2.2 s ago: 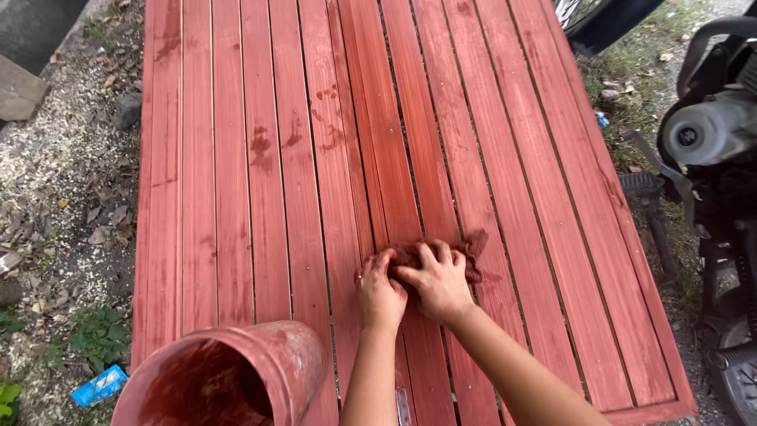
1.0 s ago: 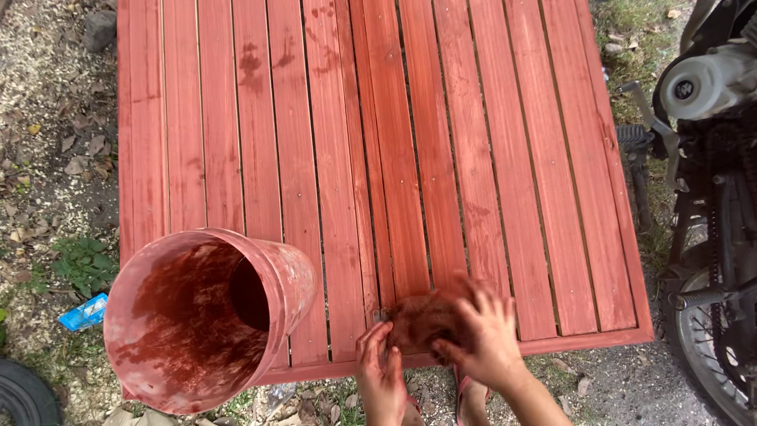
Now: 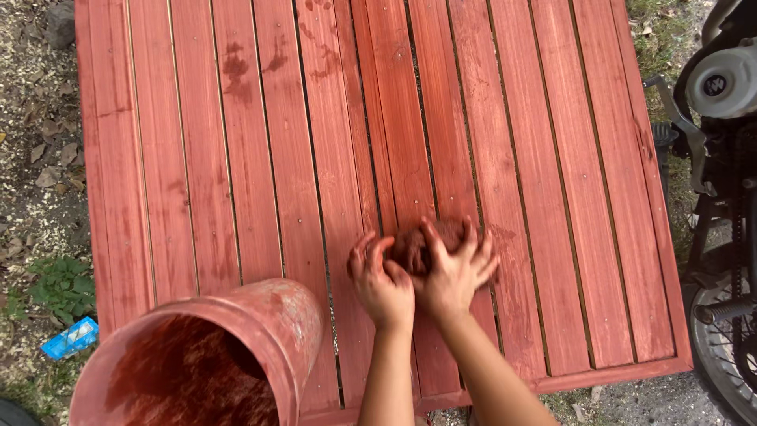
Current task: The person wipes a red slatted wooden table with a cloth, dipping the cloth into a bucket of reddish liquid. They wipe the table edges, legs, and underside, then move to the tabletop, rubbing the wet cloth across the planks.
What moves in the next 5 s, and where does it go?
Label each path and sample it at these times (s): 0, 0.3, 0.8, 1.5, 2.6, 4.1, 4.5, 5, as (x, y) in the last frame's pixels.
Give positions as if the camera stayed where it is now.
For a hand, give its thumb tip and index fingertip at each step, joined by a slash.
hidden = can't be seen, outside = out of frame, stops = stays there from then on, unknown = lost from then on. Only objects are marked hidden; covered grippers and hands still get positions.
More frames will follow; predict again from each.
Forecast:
red-stained cloth: (438, 248) (429, 172) (409, 58) outside (426, 215) (521, 353) (516, 239) (510, 105)
left hand: (383, 267)/(387, 244) (369, 180)/(369, 159) (344, 67)/(337, 38) (351, 84)/(346, 56) (367, 193)/(362, 168) (522, 372)/(504, 341) (494, 248)/(489, 223) (491, 95)/(488, 67)
right hand: (397, 268)/(424, 223) (383, 186)/(407, 139) (368, 81)/(389, 24) outside (395, 241)/(410, 194) (509, 361)/(532, 316) (486, 249)/(503, 208) (478, 108)/(485, 74)

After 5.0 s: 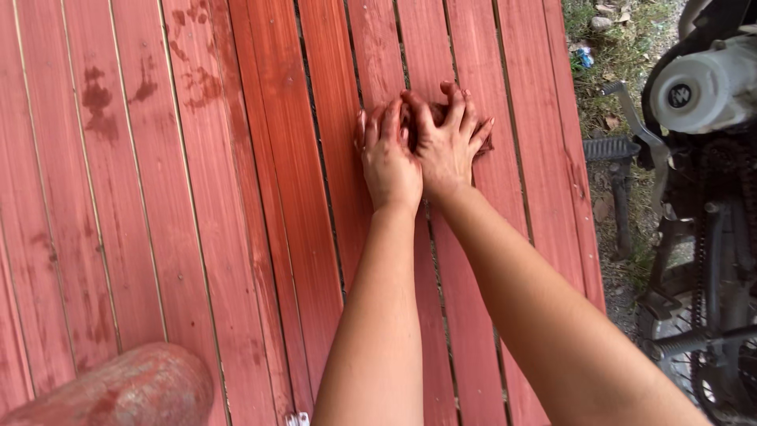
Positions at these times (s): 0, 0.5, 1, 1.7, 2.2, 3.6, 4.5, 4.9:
red-stained cloth: (431, 125) (429, 189) (450, 387) outside (450, 349) outside outside outside
left hand: (404, 116)/(399, 83) (412, 185)/(403, 157) (432, 393)/(425, 368) outside/(436, 408) (429, 386)/(418, 347) outside outside (381, 38)/outside
right hand: (397, 127)/(403, 87) (406, 199)/(418, 165) (434, 395)/(437, 358) outside/(449, 402) (434, 368)/(444, 317) (375, 15)/outside outside (362, 38)/outside

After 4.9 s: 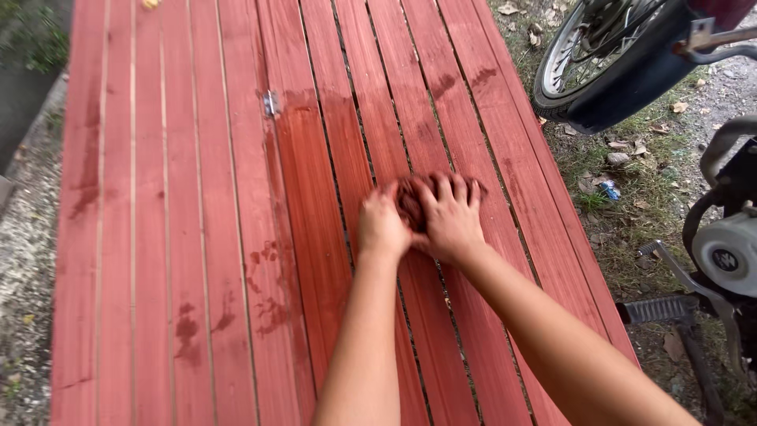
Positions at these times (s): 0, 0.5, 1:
red-stained cloth: (423, 201) (460, 340) outside
left hand: (416, 230)/(390, 180) (439, 365)/(426, 317) outside
right hand: (400, 236)/(417, 177) (436, 376)/(454, 314) outside

